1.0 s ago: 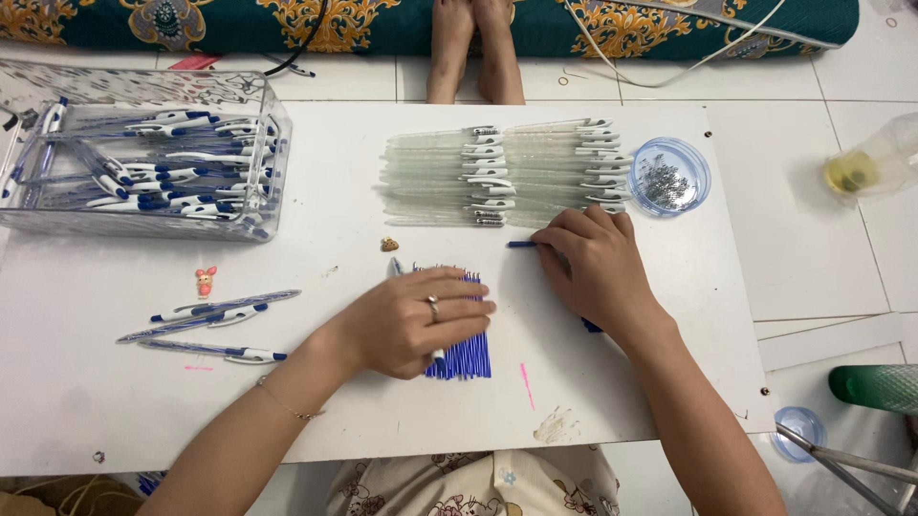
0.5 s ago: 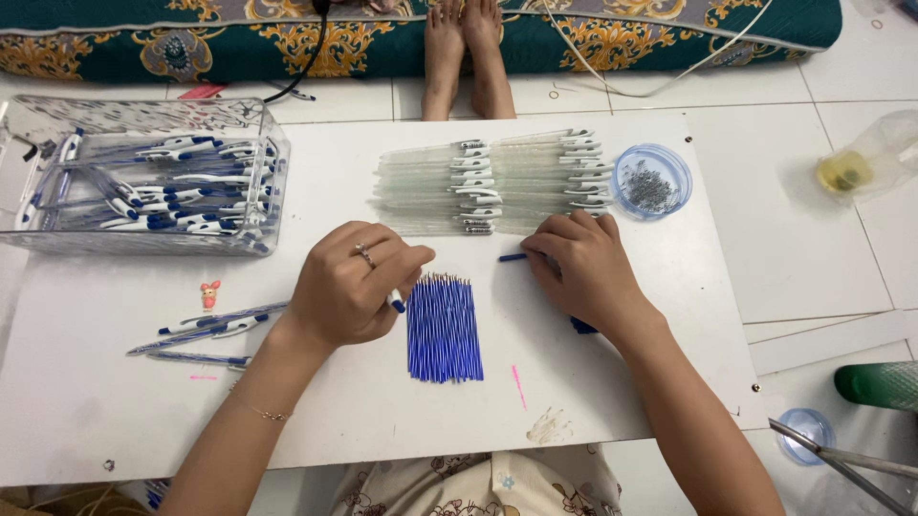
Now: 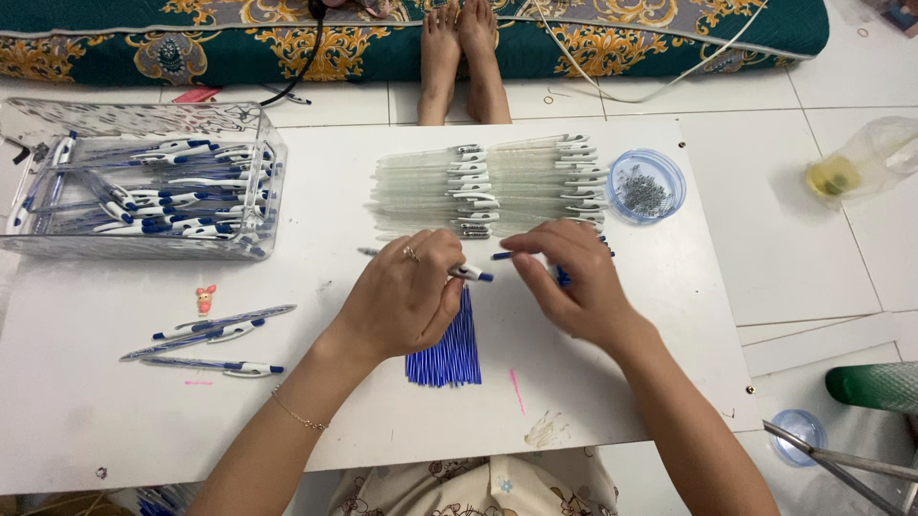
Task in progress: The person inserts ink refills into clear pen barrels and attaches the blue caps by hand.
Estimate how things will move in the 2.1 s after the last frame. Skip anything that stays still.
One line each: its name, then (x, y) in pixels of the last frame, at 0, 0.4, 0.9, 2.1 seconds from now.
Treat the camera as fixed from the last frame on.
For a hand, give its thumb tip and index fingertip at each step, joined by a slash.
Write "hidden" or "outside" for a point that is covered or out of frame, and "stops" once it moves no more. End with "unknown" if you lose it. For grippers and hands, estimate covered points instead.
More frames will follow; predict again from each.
clear pen barrel with white clip: (423, 264) (407, 273) (376, 272) (353, 263)
blue pen cap piece: (483, 277) (469, 263) (482, 267) (514, 265)
left hand: (460, 278)/(461, 263) (455, 265)/(459, 261) (454, 266)/(468, 252) (424, 244)/(432, 237)
right hand: (513, 255)/(503, 251) (472, 255)/(479, 260) (491, 256)/(492, 269) (527, 265)/(530, 259)

